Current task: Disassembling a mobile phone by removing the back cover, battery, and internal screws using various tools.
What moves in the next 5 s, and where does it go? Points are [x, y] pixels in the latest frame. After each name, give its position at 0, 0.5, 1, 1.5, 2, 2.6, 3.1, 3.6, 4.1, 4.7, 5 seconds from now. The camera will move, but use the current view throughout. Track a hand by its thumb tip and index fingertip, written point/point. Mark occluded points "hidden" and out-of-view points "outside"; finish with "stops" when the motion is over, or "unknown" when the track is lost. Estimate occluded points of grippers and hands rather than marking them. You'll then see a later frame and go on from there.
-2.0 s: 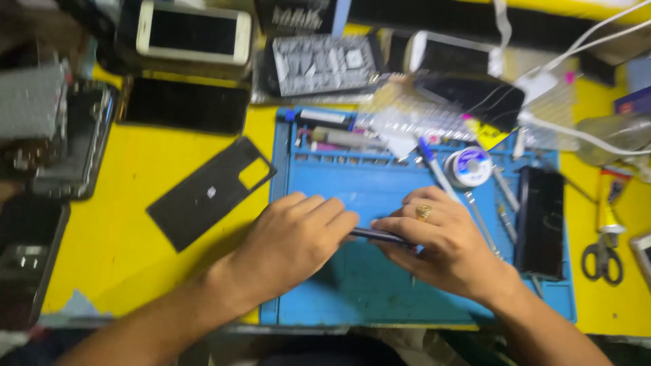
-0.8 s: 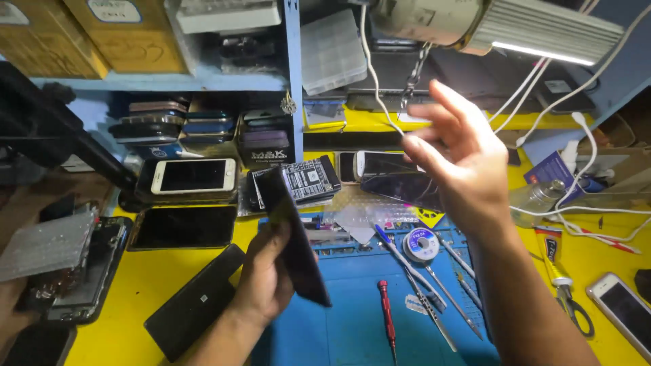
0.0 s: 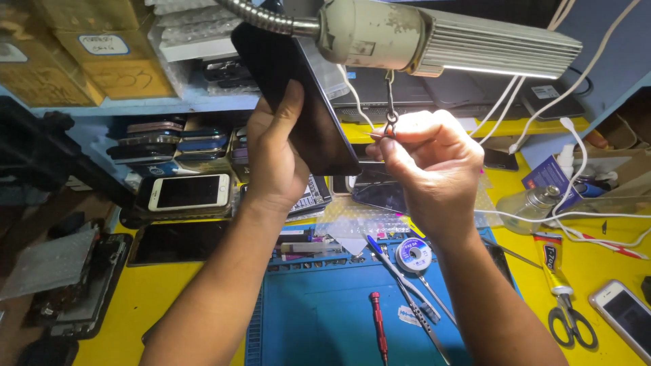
dark smartphone without back cover: [297, 102] [298, 77] [298, 77] [303, 92] [274, 186] [302, 290] [302, 291] [295, 288] [197, 307] [159, 342] [247, 307]
red precision screwdriver: [379, 325] [379, 325] [379, 325] [379, 325] [379, 321] [406, 295] stops
SIM ejector pin on a chain: [390, 124] [373, 115] [372, 116] [366, 120] hidden hidden hidden hidden hidden hidden hidden
small black SIM tray: hidden hidden hidden hidden hidden hidden hidden [342, 336] [310, 317] [223, 328] [191, 328]
left hand: [295, 88]/[303, 71] [302, 73]/[302, 56] [301, 71]/[304, 54] [299, 76]/[295, 58] [285, 186]/[280, 179] [313, 294]/[305, 281] [313, 298]/[303, 286] [304, 288]/[297, 280] [199, 308]/[193, 301] [150, 341]/[168, 314] [252, 305]/[252, 305]
right hand: [380, 144]/[395, 140] [375, 141]/[381, 126] [372, 140]/[380, 129] [368, 143]/[372, 140] [367, 330]/[383, 320] [354, 342]/[349, 324] [341, 339]/[342, 339] [332, 332]/[332, 329] [302, 318]/[305, 316] [208, 339]/[206, 325] [294, 354]/[290, 352]

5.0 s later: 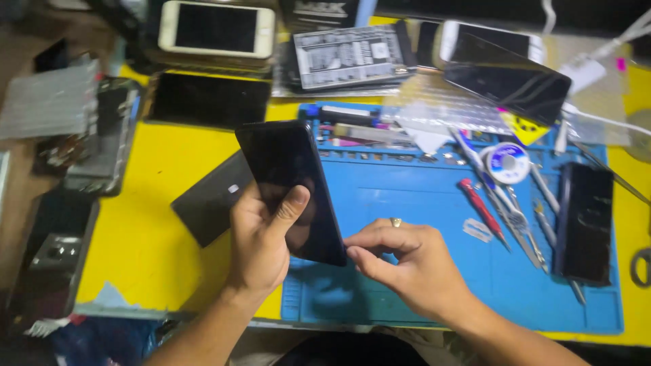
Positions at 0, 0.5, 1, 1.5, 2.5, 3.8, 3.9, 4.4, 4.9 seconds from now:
dark smartphone without back cover: [293, 193] [345, 195] [353, 204] [379, 224] [386, 235] [390, 251] [391, 257] [383, 267] [390, 270]
left hand: [301, 192]/[297, 191] [358, 199]/[349, 183] [369, 208]/[358, 192] [387, 230]/[383, 212] [388, 266]/[363, 234] [391, 279]/[363, 247] [395, 284]/[368, 250] [358, 278]/[374, 233] [357, 276]/[380, 253]
right hand: [349, 254]/[343, 250] [389, 252]/[382, 241] [393, 230]/[387, 226] [421, 212]/[424, 168] [447, 257]/[433, 212] [448, 252]/[427, 224] [447, 254]/[431, 235] [453, 272]/[445, 256] [453, 282]/[448, 266]

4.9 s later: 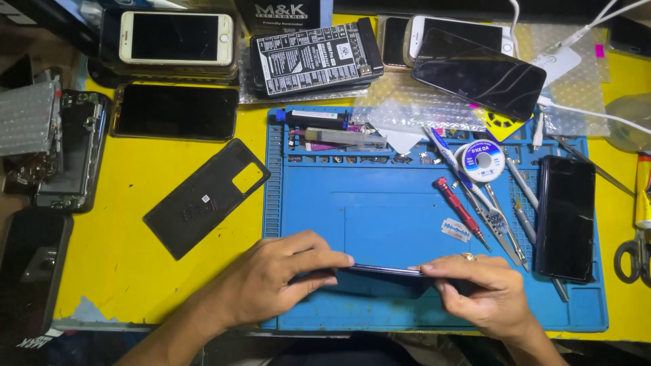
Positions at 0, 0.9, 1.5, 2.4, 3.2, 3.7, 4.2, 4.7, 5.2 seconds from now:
dark smartphone without back cover: [366, 274] [354, 270] [347, 259] [361, 272] [378, 278] [377, 283] [350, 273] [340, 277] [322, 177]
left hand: [332, 282]/[352, 259] [332, 270]/[325, 216] [333, 263]/[326, 246] [357, 276]/[344, 259] [372, 287]/[363, 272] [367, 285]/[363, 271] [372, 274]/[357, 267] [349, 300]/[355, 257] [323, 228]/[318, 125]
right hand: [434, 284]/[427, 267] [435, 274]/[428, 256] [426, 284]/[416, 272] [409, 278]/[400, 272] [387, 278]/[386, 265] [368, 279]/[381, 268] [358, 268]/[378, 258] [398, 342]/[351, 275] [326, 273]/[336, 178]

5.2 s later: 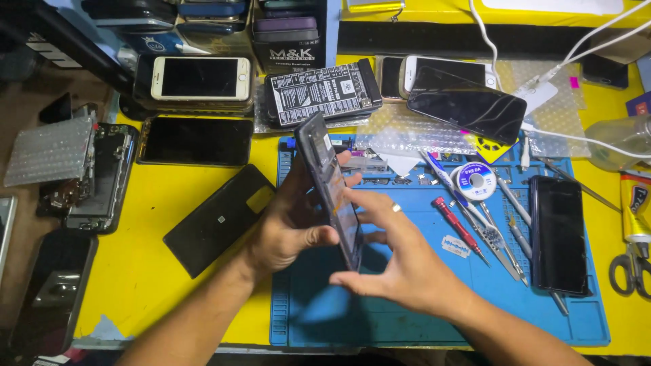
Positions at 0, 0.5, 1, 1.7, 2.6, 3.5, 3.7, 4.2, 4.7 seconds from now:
dark smartphone without back cover: [330, 193] [334, 196] [333, 207] [374, 230] [371, 220] [361, 237] [359, 239] [359, 252] [355, 253]
left hand: [332, 238]/[326, 148] [338, 245]/[343, 159] [331, 253]/[351, 174] [374, 284]/[376, 181] [362, 262]/[372, 188] [333, 252]/[389, 220] [330, 255]/[392, 224] [348, 264]/[399, 245] [353, 264]/[398, 244]
right hand: [335, 281]/[342, 195] [345, 286]/[343, 201] [349, 301]/[346, 211] [395, 235]/[409, 182] [433, 223]/[429, 198] [426, 258]/[421, 221] [423, 262]/[419, 224] [423, 270]/[408, 224] [419, 257]/[413, 227]

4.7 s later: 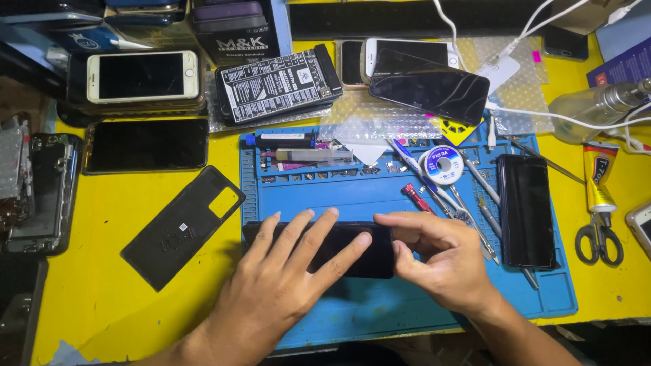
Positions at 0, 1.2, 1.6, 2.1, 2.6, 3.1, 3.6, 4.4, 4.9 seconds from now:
dark smartphone without back cover: [323, 250] [323, 258] [325, 257] [320, 255] [309, 265] [248, 213] [226, 182] [246, 235] [246, 260]
silver phone battery: hidden hidden hidden [289, 223] [314, 219] stops
left hand: [321, 263]/[365, 238] [340, 277]/[378, 258] [341, 277]/[381, 259] [331, 275]/[368, 259] [290, 265]/[318, 264] [273, 251]/[211, 191] [221, 230]/[241, 144] [197, 263]/[291, 195] [197, 272]/[294, 238]
right hand: [391, 247]/[382, 218] [398, 258]/[392, 254] [402, 263]/[382, 255] [374, 249]/[359, 233] [340, 213]/[328, 208] [329, 258]/[323, 239] [324, 317]/[341, 318] [338, 323]/[343, 319] [363, 228]/[359, 218]

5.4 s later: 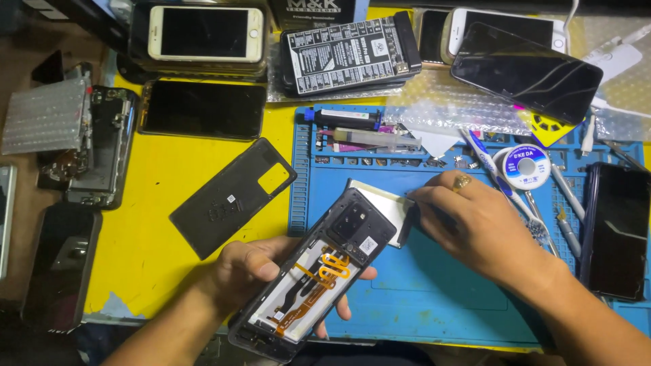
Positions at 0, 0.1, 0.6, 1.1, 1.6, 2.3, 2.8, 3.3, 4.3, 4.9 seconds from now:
dark smartphone without back cover: [310, 277] [317, 277] [333, 287] [332, 295] [339, 283] [356, 274] [366, 274] [376, 270] [333, 271] [339, 271]
perforated metal tweezers: [535, 232] [535, 232] [535, 232] [535, 232] [536, 229] [389, 292] [381, 281] [383, 283] [411, 282] [410, 280]
left hand: [269, 276]/[364, 266] [278, 276]/[365, 272] [310, 264]/[359, 292] [330, 280]/[345, 275] [341, 289]/[349, 244] [365, 275]/[359, 252] [351, 253]/[347, 273] [353, 252]/[348, 273] [373, 256]/[366, 278] [376, 256]/[365, 281]
right hand: [419, 211]/[414, 196] [421, 218]/[416, 201] [410, 252]/[406, 227] [453, 257]/[449, 253] [515, 217]/[524, 206] [403, 305]/[395, 281] [399, 286]/[386, 275] [397, 288]/[386, 277] [424, 287]/[415, 273] [426, 286]/[416, 273]

